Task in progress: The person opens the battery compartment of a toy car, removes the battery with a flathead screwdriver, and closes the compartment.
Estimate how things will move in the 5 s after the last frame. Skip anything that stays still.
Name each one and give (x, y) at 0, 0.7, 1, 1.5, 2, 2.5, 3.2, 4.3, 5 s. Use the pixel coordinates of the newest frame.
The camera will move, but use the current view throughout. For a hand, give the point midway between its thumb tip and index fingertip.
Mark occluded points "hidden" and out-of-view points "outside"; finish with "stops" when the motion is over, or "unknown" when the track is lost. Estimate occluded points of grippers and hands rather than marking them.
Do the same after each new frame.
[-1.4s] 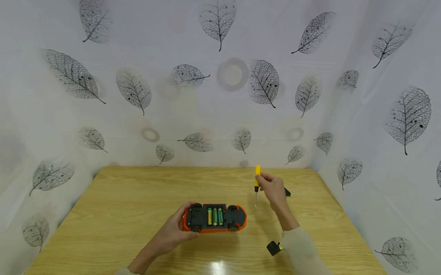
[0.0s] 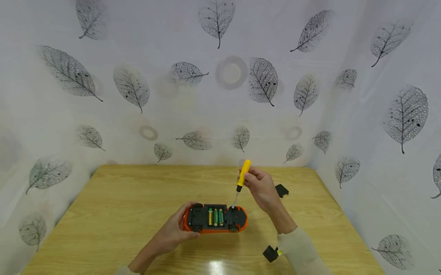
orange toy car: (216, 218) (217, 220) (218, 220) (219, 222) (219, 223) (221, 226) (222, 228) (221, 220) (219, 215)
yellow-handled screwdriver: (241, 183) (226, 186) (224, 188) (223, 191) (222, 191) (223, 190) (222, 192) (235, 184) (237, 195)
gold and green battery: (211, 217) (212, 219) (213, 219) (214, 221) (215, 223) (216, 224) (217, 226) (215, 219) (214, 214)
green battery: (216, 217) (217, 219) (218, 219) (219, 221) (220, 223) (221, 225) (222, 227) (221, 220) (219, 214)
green battery: (221, 217) (222, 219) (223, 219) (224, 221) (225, 223) (227, 225) (228, 228) (226, 220) (225, 214)
left hand: (199, 218) (200, 219) (201, 220) (203, 222) (204, 223) (205, 225) (206, 226) (204, 221) (203, 215)
right hand: (241, 172) (226, 178) (224, 181) (221, 185) (220, 184) (220, 183) (220, 184) (236, 175) (234, 190)

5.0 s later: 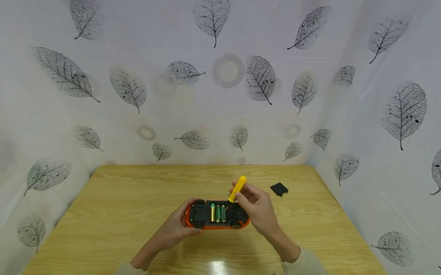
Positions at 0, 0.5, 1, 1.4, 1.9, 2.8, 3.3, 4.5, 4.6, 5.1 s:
yellow-handled screwdriver: (235, 194) (232, 199) (232, 200) (230, 202) (230, 210) (232, 221) (231, 225) (240, 212) (242, 207) (237, 196)
right hand: (232, 189) (229, 195) (229, 196) (228, 199) (227, 209) (230, 222) (232, 228) (240, 210) (242, 205) (239, 193)

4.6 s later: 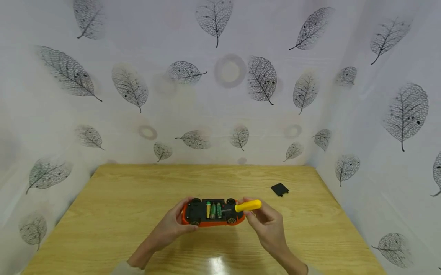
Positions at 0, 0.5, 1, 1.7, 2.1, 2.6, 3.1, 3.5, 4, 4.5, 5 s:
orange toy car: (214, 212) (214, 214) (214, 216) (217, 220) (217, 221) (219, 222) (217, 221) (215, 220) stops
yellow-handled screwdriver: (243, 207) (237, 196) (235, 197) (231, 188) (229, 186) (229, 187) (236, 181) (253, 178) (264, 187) (263, 195) (255, 198)
gold and green battery: (208, 210) (208, 212) (209, 214) (212, 218) (212, 219) (213, 220) (212, 219) (210, 217) stops
green battery: (214, 210) (214, 213) (214, 215) (217, 219) (217, 220) (219, 221) (217, 220) (215, 218) stops
green battery: (219, 210) (219, 213) (220, 215) (223, 219) (223, 220) (224, 221) (223, 219) (221, 218) stops
left hand: (197, 213) (197, 214) (198, 216) (200, 219) (200, 220) (201, 221) (201, 220) (198, 220) (196, 218) stops
right hand: (243, 205) (240, 193) (236, 193) (228, 181) (226, 179) (227, 179) (237, 172) (254, 170) (263, 180) (262, 188) (256, 191)

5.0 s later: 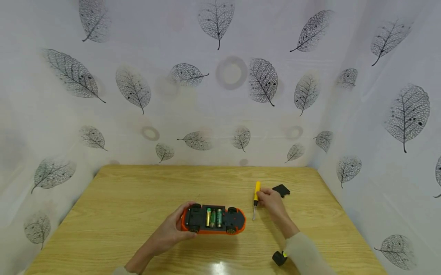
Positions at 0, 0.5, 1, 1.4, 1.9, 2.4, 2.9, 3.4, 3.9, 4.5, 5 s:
right hand: (257, 192) (257, 193) (256, 193) (255, 194) (255, 194) (254, 186) (232, 190) (216, 203) (211, 212) stops

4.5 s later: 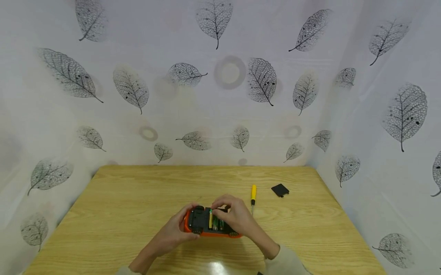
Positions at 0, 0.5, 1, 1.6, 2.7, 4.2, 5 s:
gold and green battery: (211, 219) (210, 219) (210, 219) (222, 200) (270, 207) (266, 225) (265, 224)
green battery: (216, 223) (215, 223) (215, 224) (213, 219) (208, 216) stops
green battery: (222, 225) (221, 224) (221, 224) (219, 218) (214, 215) stops
right hand: (210, 212) (209, 212) (207, 212) (223, 195) (270, 200) (266, 218) (265, 216)

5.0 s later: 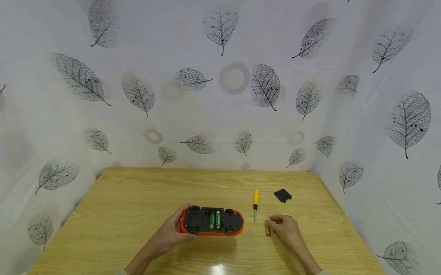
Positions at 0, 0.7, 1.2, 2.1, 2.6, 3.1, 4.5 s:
green battery: (212, 221) (212, 220) (213, 220) (215, 220) (216, 220) (218, 218) (231, 202)
right hand: (268, 221) (266, 205) (237, 210) (212, 224) (212, 223) (214, 212) (229, 199)

